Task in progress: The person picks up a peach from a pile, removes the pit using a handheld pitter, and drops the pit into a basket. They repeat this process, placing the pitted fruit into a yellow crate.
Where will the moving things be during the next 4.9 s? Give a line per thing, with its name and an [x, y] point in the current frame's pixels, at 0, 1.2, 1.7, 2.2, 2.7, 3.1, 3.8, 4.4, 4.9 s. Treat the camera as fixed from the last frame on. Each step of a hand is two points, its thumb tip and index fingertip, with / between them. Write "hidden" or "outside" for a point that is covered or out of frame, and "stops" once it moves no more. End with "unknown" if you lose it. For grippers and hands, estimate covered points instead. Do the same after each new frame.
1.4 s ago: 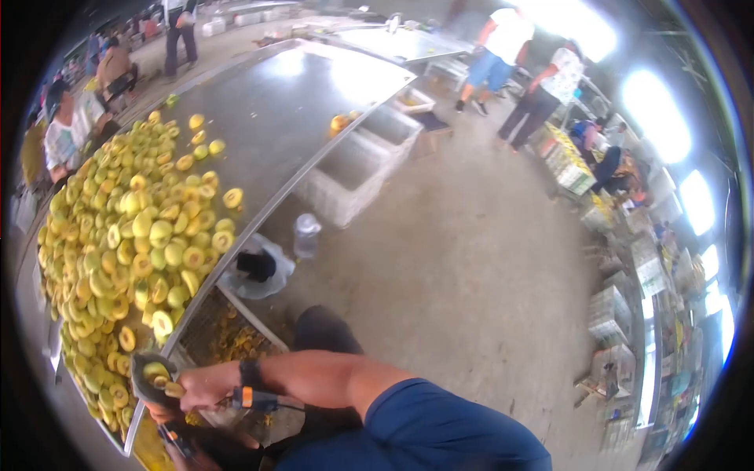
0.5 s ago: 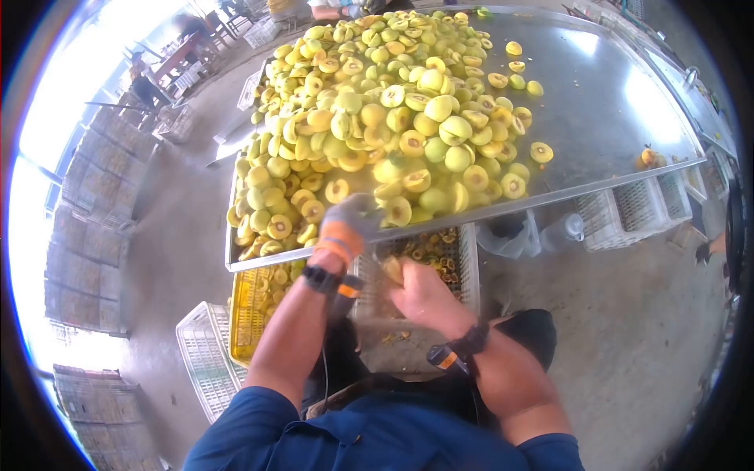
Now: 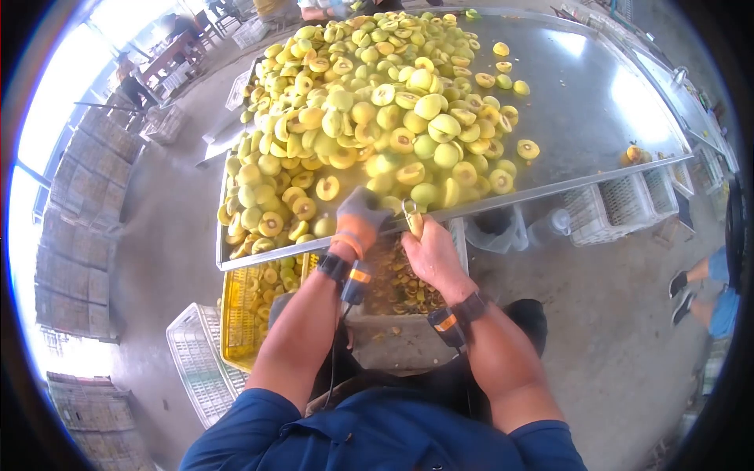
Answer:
wooden-handled pitter: [413, 219] [384, 268] [374, 276] [385, 268] [391, 265] [393, 253] [374, 265] [374, 264] [371, 273]
yellow peach half: [389, 206] [385, 248] [372, 248] [345, 252] hidden hidden hidden hidden hidden
yellow peach half: hidden hidden hidden hidden hidden [380, 180] [365, 243] [364, 246] [370, 252]
left hand: [392, 209]/[377, 197] [387, 235]/[390, 218] [379, 245]/[370, 221] [330, 227]/[341, 225] [265, 235]/[257, 230] [390, 192]/[376, 171] [359, 231]/[353, 216] [362, 236]/[356, 216] [370, 244]/[368, 230]
right hand: [405, 235]/[415, 230] [375, 287]/[384, 294] [369, 302]/[381, 305] [376, 287]/[391, 293] [381, 285]/[390, 290] [383, 271]/[387, 276] [375, 279]/[380, 268] [368, 282]/[367, 276] [362, 292]/[371, 298]

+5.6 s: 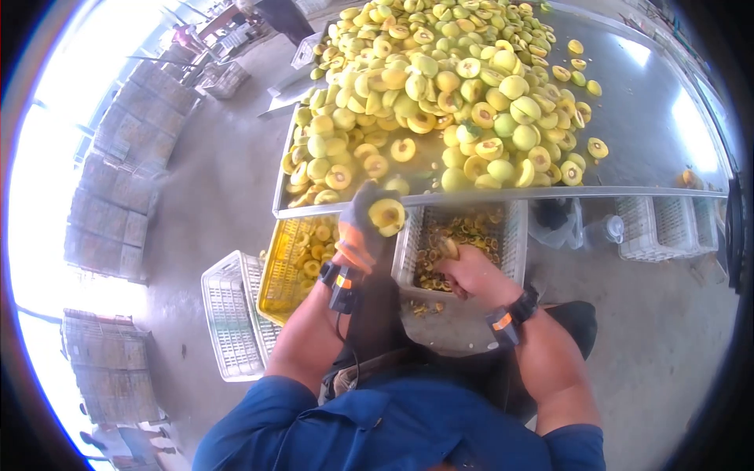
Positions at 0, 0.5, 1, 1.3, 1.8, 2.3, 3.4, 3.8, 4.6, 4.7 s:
wooden-handled pitter: [447, 246] [448, 242] [453, 229] [453, 226] [452, 235] [446, 247] [434, 255] [434, 253] [457, 245] [461, 246]
yellow-green peach half: [397, 187] [397, 187] [394, 177] [428, 204] [435, 216] [445, 225] [437, 231] [434, 224] [337, 221] [323, 227]
left hand: [384, 200]/[389, 193] [339, 189]/[333, 183] [403, 175]/[404, 165] [431, 204]/[437, 183] [436, 210]/[438, 190] [448, 214]/[448, 194] [433, 196]/[448, 214] [429, 196]/[441, 208] [333, 216]/[333, 198] [319, 222]/[313, 202]
right hand: [439, 266]/[443, 273] [443, 261]/[445, 264] [448, 246]/[451, 246] [446, 241]/[449, 240] [444, 254]/[440, 245] [435, 262]/[437, 271] [423, 278]/[438, 287] [424, 276]/[438, 282] [451, 266]/[459, 269] [455, 262]/[463, 265]

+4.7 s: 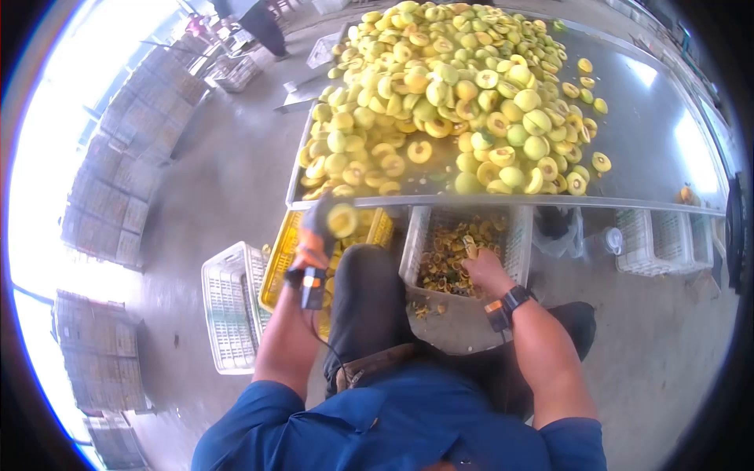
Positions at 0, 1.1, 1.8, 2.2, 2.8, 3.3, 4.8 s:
wooden-handled pitter: [470, 247] [464, 224] [494, 206] [475, 216] [474, 212] [470, 218] [472, 241]
yellow peach half: [419, 152] [435, 146] [465, 201] [462, 196] [459, 195] [461, 198] hidden
left hand: [339, 213]/[334, 193] [437, 156]/[429, 143] [466, 205]/[466, 183] [466, 203]/[467, 182] [464, 203]/[464, 183] [461, 204]/[465, 184] [335, 197]/[331, 190]
right hand: [464, 261]/[471, 265] [464, 233]/[472, 231] [483, 218]/[485, 209] [469, 229]/[477, 222] [467, 228]/[473, 222] [462, 231]/[462, 224] [468, 257]/[475, 259]

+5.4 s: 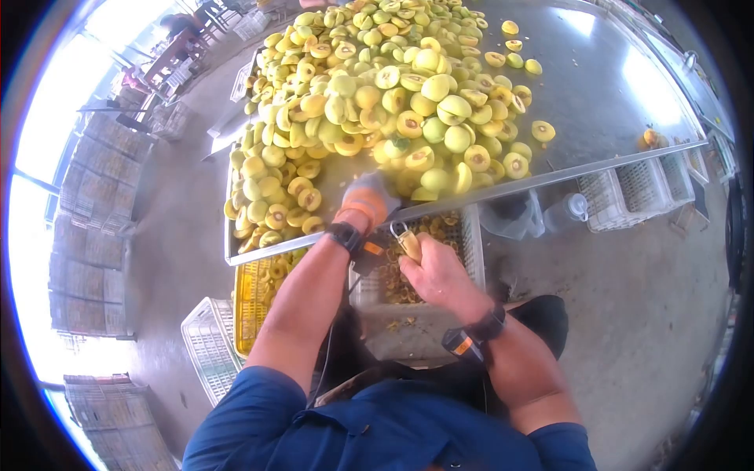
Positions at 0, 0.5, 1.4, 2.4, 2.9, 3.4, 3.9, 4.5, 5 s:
wooden-handled pitter: [408, 241] [393, 243] [381, 250] [384, 279] [379, 269] [398, 270] [405, 247] [415, 226] [404, 240]
yellow-green peach half: [390, 192] [370, 227] [372, 233] [329, 234] [366, 249] hidden hidden hidden hidden
yellow peach half: [404, 183] [404, 183] [404, 183] [404, 183] [404, 183] [404, 183] [406, 180] [394, 201] [392, 223]
left hand: [399, 198]/[384, 180] [369, 222]/[374, 207] [370, 226]/[370, 211] [335, 228]/[328, 213] [359, 242]/[365, 225] [262, 254]/[261, 249] [407, 187]/[398, 166] [395, 208]/[386, 189] [391, 224]/[384, 213]
right hand: [404, 258]/[415, 254] [385, 260]/[391, 255] [372, 269]/[378, 278] [380, 302]/[385, 308] [382, 287]/[390, 277] [404, 282]/[412, 273] [409, 261]/[419, 255] [412, 243]/[420, 237] [397, 258]/[396, 254]

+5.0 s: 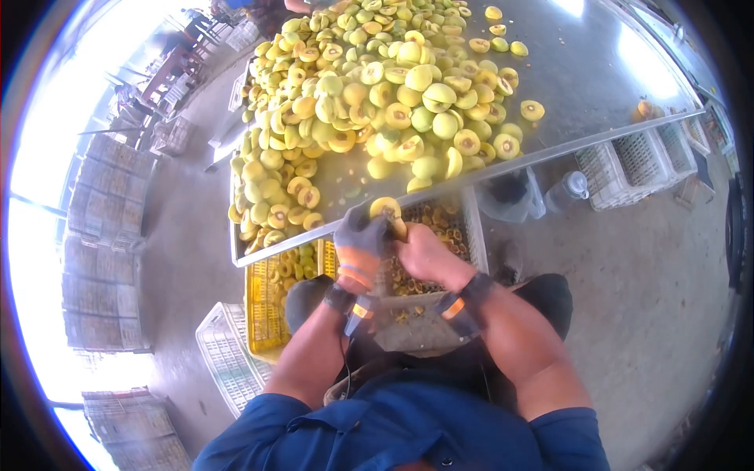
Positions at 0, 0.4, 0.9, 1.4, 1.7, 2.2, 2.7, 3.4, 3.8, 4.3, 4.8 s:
wooden-handled pitter: [398, 227] [388, 237] [388, 245] [379, 259] [386, 256] [377, 261] [370, 263] [371, 234] [377, 224] stops
yellow peach half: [385, 211] [377, 219] [382, 223] [383, 236] [349, 226] hidden hidden hidden hidden hidden hidden
yellow peach half: hidden hidden hidden hidden hidden hidden hidden [317, 161] [361, 203] stops
left hand: [384, 212]/[377, 203] [370, 214]/[362, 193] [378, 213]/[381, 201] [389, 228]/[387, 217] [336, 216]/[340, 200] [231, 256]/[225, 252] [268, 168]/[252, 163] [315, 156]/[317, 146] [373, 197]/[369, 182] [369, 198]/[369, 184] [362, 192]/[368, 185]
right hand: [392, 245]/[392, 242] [385, 262]/[383, 267] [381, 266]/[386, 277] [376, 284]/[390, 287] [378, 282]/[392, 286] [374, 280]/[384, 281] [364, 279]/[376, 277] [363, 253]/[371, 251] [369, 240]/[375, 234] [372, 232]/[374, 225] [374, 236]/[376, 228]

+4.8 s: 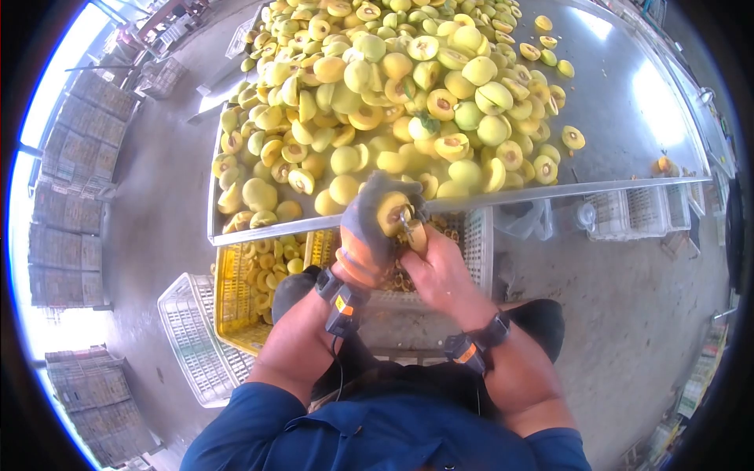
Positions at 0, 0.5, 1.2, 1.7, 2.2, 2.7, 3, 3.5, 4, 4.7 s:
wooden-handled pitter: [415, 233] [411, 237] [413, 241] [408, 250] [413, 291] [421, 283] [417, 278] [462, 220] [431, 263] [416, 266]
yellow peach half: [395, 213] [399, 215] [399, 217] [402, 224] [392, 242] hidden hidden hidden hidden hidden
yellow peach half: hidden hidden hidden hidden hidden hidden [397, 162] [434, 225] [413, 235] [403, 241]
left hand: [403, 195]/[407, 185] [406, 206]/[402, 189] [407, 204]/[406, 189] [405, 207]/[411, 198] [394, 217]/[412, 213] [267, 231]/[258, 220] [403, 172]/[389, 138] [425, 246]/[434, 210] [416, 246]/[411, 216] [391, 221]/[395, 206]
right hand: [406, 252]/[405, 238] [403, 254]/[400, 245] [402, 260]/[400, 256] [398, 276]/[399, 278] [406, 321]/[414, 324] [421, 309]/[423, 294] [414, 301]/[419, 285] [442, 234]/[430, 237] [426, 286]/[428, 272] [408, 289]/[404, 280]

